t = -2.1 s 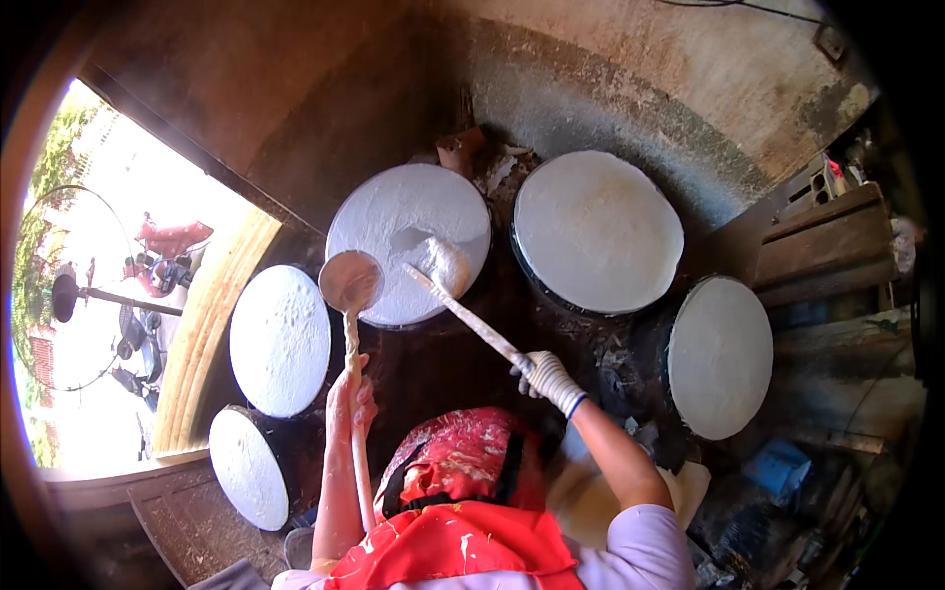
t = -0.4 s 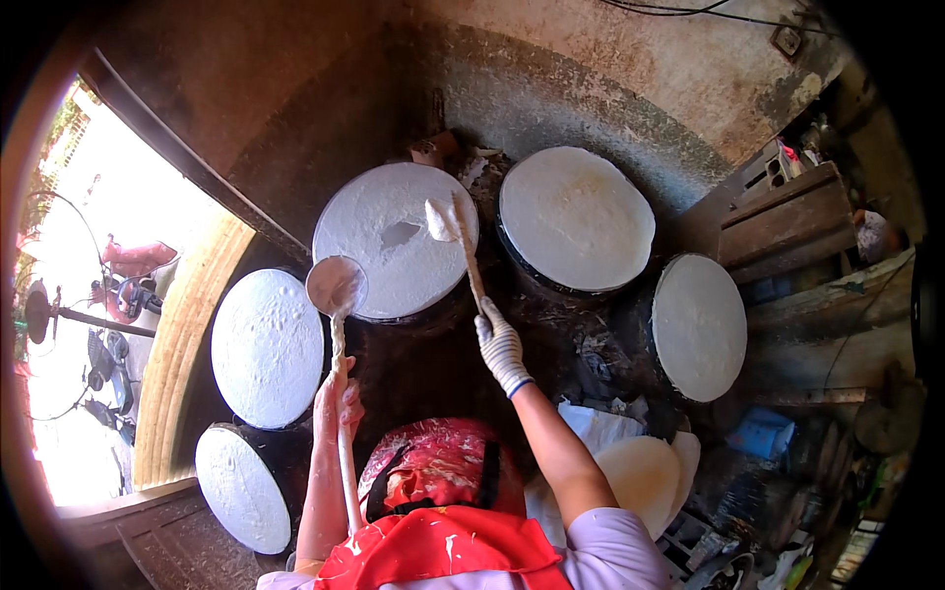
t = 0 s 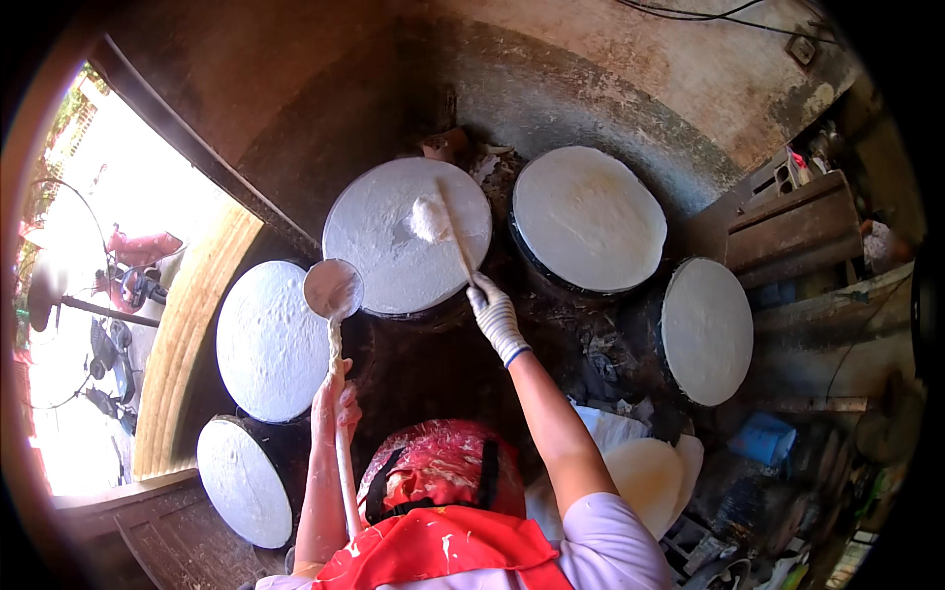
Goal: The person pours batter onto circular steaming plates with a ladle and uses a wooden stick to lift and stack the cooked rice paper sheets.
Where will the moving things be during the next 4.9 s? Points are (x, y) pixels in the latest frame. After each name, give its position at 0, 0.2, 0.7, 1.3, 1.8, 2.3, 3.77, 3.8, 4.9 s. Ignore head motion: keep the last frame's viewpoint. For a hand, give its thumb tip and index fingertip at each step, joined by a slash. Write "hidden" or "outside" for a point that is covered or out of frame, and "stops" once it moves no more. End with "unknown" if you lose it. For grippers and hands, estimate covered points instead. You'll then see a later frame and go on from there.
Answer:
long-handled ladle: (335, 333) (333, 339) (351, 300) (359, 284) (293, 230) (284, 303) (444, 331) (442, 338) (541, 443)
flat wooden stick: (458, 243) (422, 258) (453, 225) (462, 292) (451, 316) (406, 306) (610, 105) (619, 105) (578, 464)
round rice paper sheet: (588, 218) (588, 218) (588, 218) (588, 218) (588, 218) (588, 218) (612, 211) (619, 215) (626, 488)
left hand: (329, 375)/(347, 365) (328, 377)/(345, 367) (346, 327)/(362, 320) (359, 291)/(365, 300) (285, 232)/(302, 229) (271, 324)/(295, 315) (424, 363)/(444, 362) (422, 368)/(442, 366) (515, 464)/(532, 461)
right hand: (473, 288)/(475, 274) (457, 310)/(456, 295) (488, 275)/(486, 262) (500, 323)/(490, 325) (463, 388)/(467, 368) (424, 372)/(429, 350) (676, 178)/(680, 168) (690, 185)/(696, 177) (584, 512)/(596, 499)

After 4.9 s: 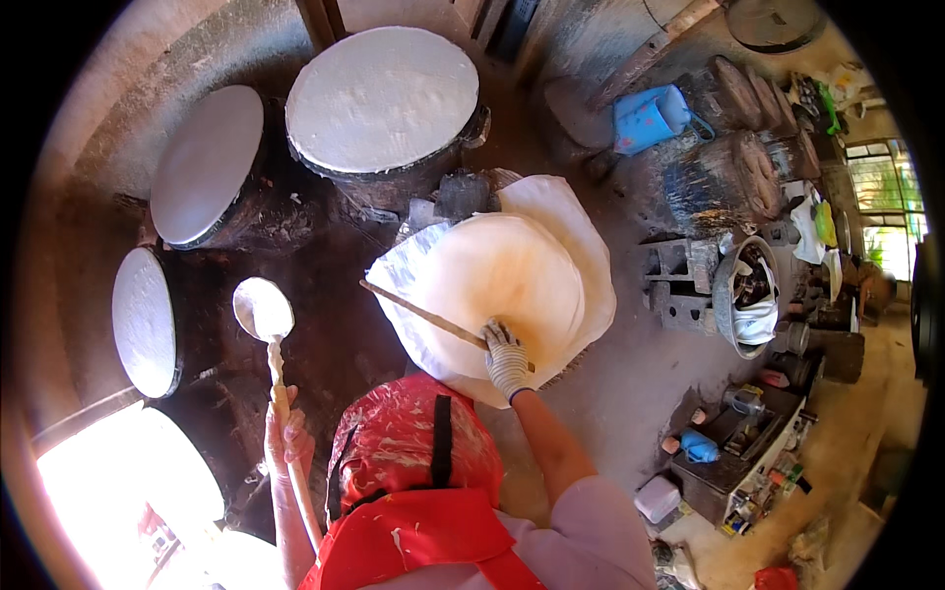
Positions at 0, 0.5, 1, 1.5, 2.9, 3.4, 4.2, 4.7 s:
long-handled ladle: (278, 369) (266, 426) (378, 540) (390, 508) (400, 541) (423, 539) (193, 363) (224, 171)
flat wooden stick: (433, 319) (402, 255) (335, 518) (354, 535) (344, 587) (352, 580) (248, 251) (270, 175)
left hand: (269, 408)/(292, 388) (273, 455)/(287, 434) (386, 543)/(390, 535) (388, 510)/(388, 503) (406, 545)/(400, 534) (428, 542)/(423, 532) (201, 380)/(211, 366) (228, 172)/(227, 162)
right hand: (491, 351)/(488, 331) (399, 314)/(398, 311) (350, 499)/(337, 500) (356, 523)/(353, 519) (340, 563)/(333, 565) (348, 559)/(340, 560) (332, 327)/(317, 294) (303, 243)/(305, 212)

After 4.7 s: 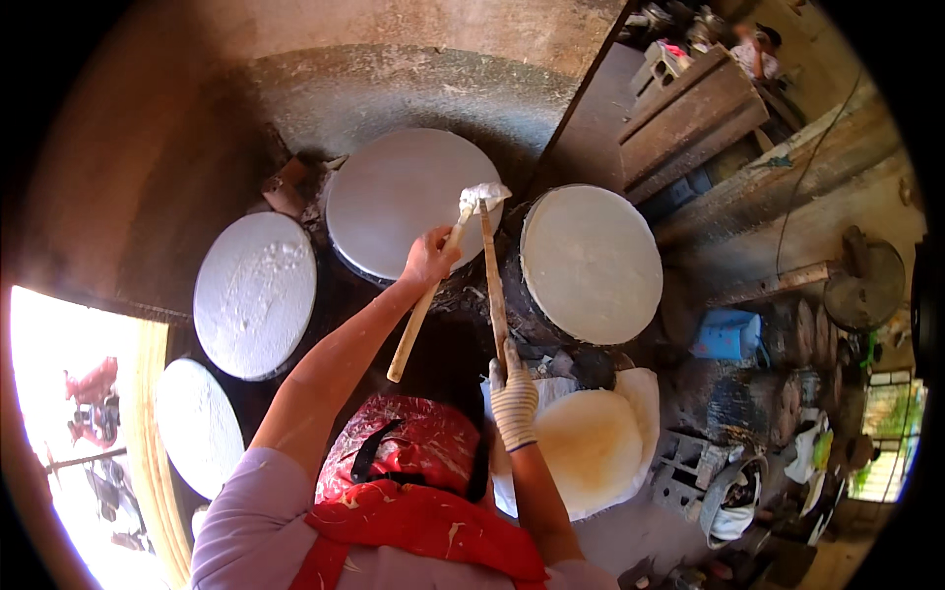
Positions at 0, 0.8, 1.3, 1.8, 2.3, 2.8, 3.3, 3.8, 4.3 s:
long-handled ladle: (450, 243) (448, 186) (413, 179) (390, 181) (364, 194) (348, 195) (334, 213) (329, 237) (321, 262)
flat wooden stick: (495, 285) (482, 267) (454, 185) (438, 187) (437, 194) (428, 184) (417, 191) (402, 206) (404, 221)
left hand: (458, 252)/(454, 234) (431, 212)/(444, 179) (409, 198)/(413, 169) (388, 202)/(386, 173) (364, 211)/(358, 187) (352, 217)/(338, 194) (340, 212)/(343, 229) (345, 242)/(346, 245) (319, 263)/(335, 274)
right hand: (496, 363)/(511, 340) (441, 337)/(461, 326) (420, 227)/(440, 221) (410, 241)/(424, 235) (425, 249)/(435, 241) (438, 242)/(443, 233) (449, 239)/(448, 233) (453, 244)/(449, 236) (468, 242)/(461, 232)

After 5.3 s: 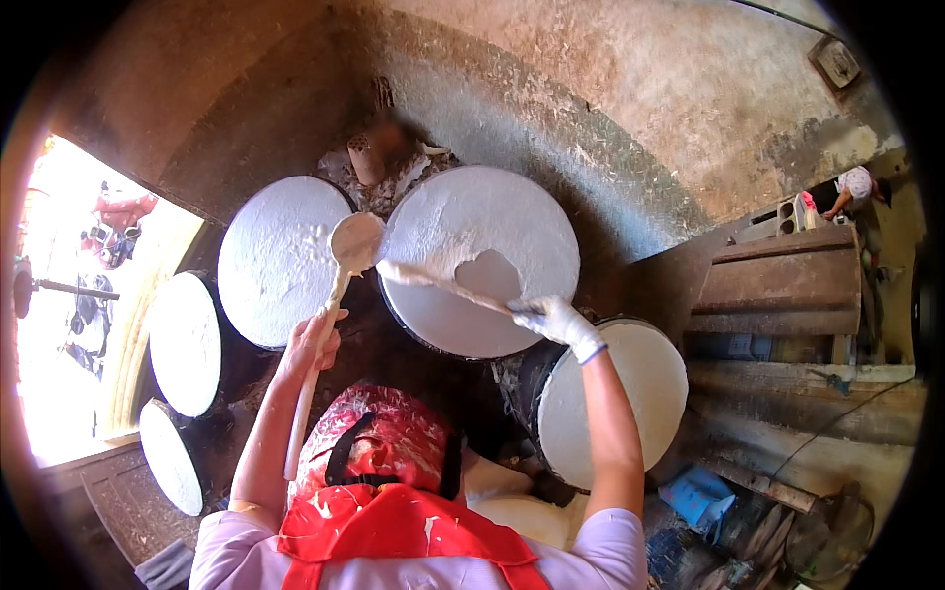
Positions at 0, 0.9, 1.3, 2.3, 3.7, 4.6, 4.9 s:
long-handled ladle: (334, 298) (308, 302) (265, 322) (327, 354) (338, 357) (334, 344) (326, 345)
flat wooden stick: (455, 289) (456, 351) (383, 294) (429, 362) (507, 365) (536, 330) (544, 320)
left hand: (324, 308)/(343, 316) (288, 309)/(318, 318) (246, 329)/(276, 340) (306, 363)/(337, 373) (318, 366)/(347, 373) (314, 355)/(343, 360) (306, 356)/(335, 362)
right hand: (518, 323)/(512, 311) (458, 432)/(474, 420) (359, 334)/(353, 330) (438, 421)/(431, 427) (508, 424)/(492, 435) (498, 378)/(517, 368) (509, 373)/(523, 363)

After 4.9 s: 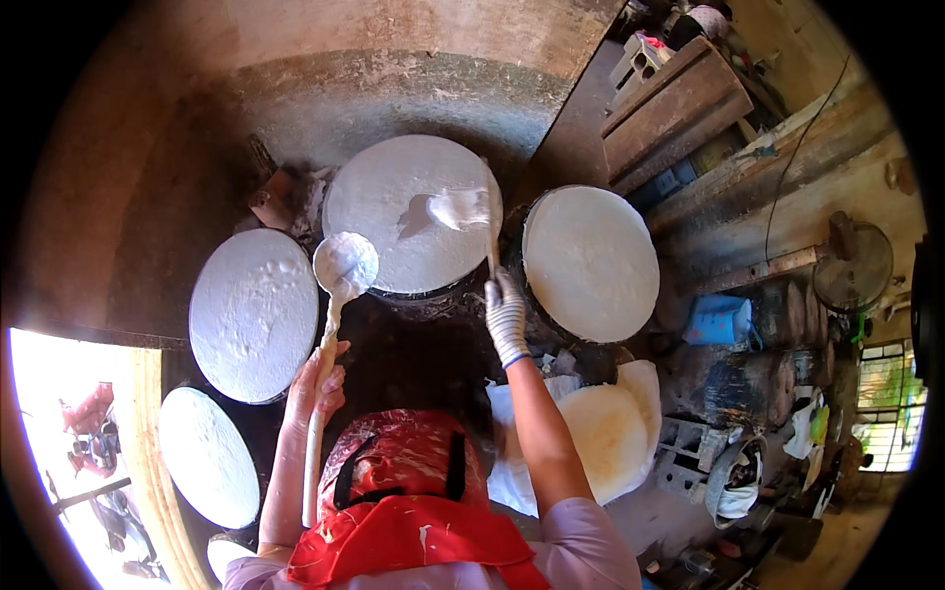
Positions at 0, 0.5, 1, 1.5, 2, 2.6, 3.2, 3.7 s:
long-handled ladle: (329, 333) (336, 326) (349, 301) (352, 269) (328, 264) (262, 262) (374, 240) (380, 302)
flat wooden stick: (490, 224) (494, 238) (456, 224) (480, 263) (405, 306) (421, 282) (543, 213) (605, 165)
left hand: (317, 352)/(344, 347) (323, 348)/(350, 341) (341, 311)/(361, 308) (357, 261)/(360, 276) (333, 223)/(354, 224) (250, 264)/(275, 256) (353, 253)/(390, 241) (360, 325)/(392, 306)
right hand: (490, 282)/(496, 270) (493, 297)/(501, 284) (487, 279)/(487, 264) (512, 322)/(503, 313) (434, 384)/(441, 365) (426, 355)/(430, 340) (571, 290)/(570, 293) (638, 217)/(642, 216)

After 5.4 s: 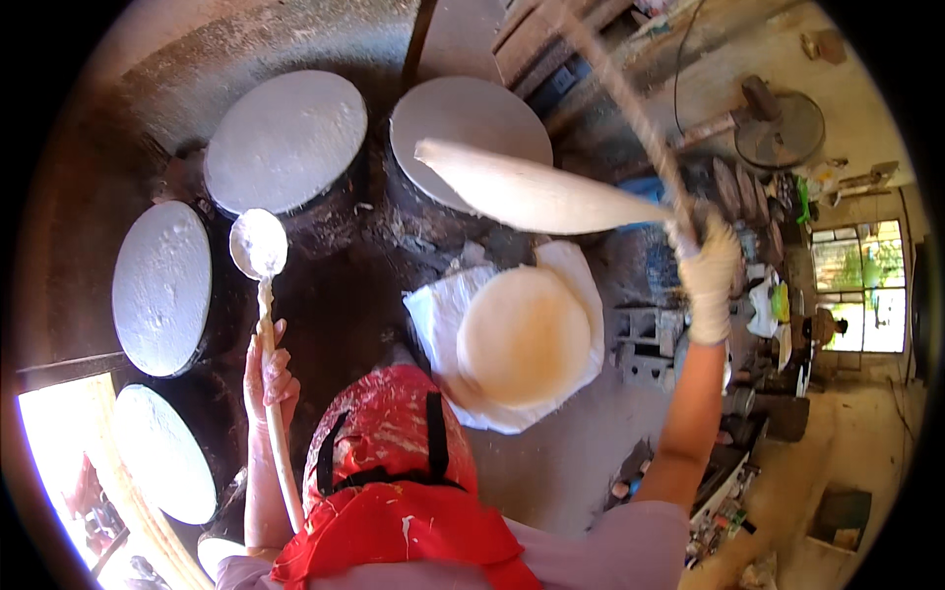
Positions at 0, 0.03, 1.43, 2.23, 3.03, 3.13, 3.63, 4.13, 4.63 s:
long-handled ladle: (266, 320) (269, 322) (311, 491) (363, 506) (367, 586) (368, 567) (392, 546) (336, 533) (486, 235)
flat wooden stick: (628, 111) (605, 146) (407, 329) (346, 528) (331, 566) (338, 563) (331, 558) (312, 431) (571, 256)
round rice paper sheet: (539, 193) (546, 216) (421, 382) stops
left hand: (251, 341)/(279, 321) (254, 345)/(282, 325) (316, 509)/(322, 488) (357, 508)/(361, 501) (372, 589)/(360, 576) (371, 573)/(363, 560) (389, 550)/(386, 539) (338, 539)/(341, 523) (481, 232)/(499, 239)
right hand: (666, 221)/(672, 209) (658, 257)/(665, 243) (430, 367)/(425, 362) (347, 514)/(345, 512) (379, 527)/(363, 530) (384, 530)/(369, 531) (375, 536)/(366, 529) (405, 461)/(384, 444) (574, 351)/(585, 331)

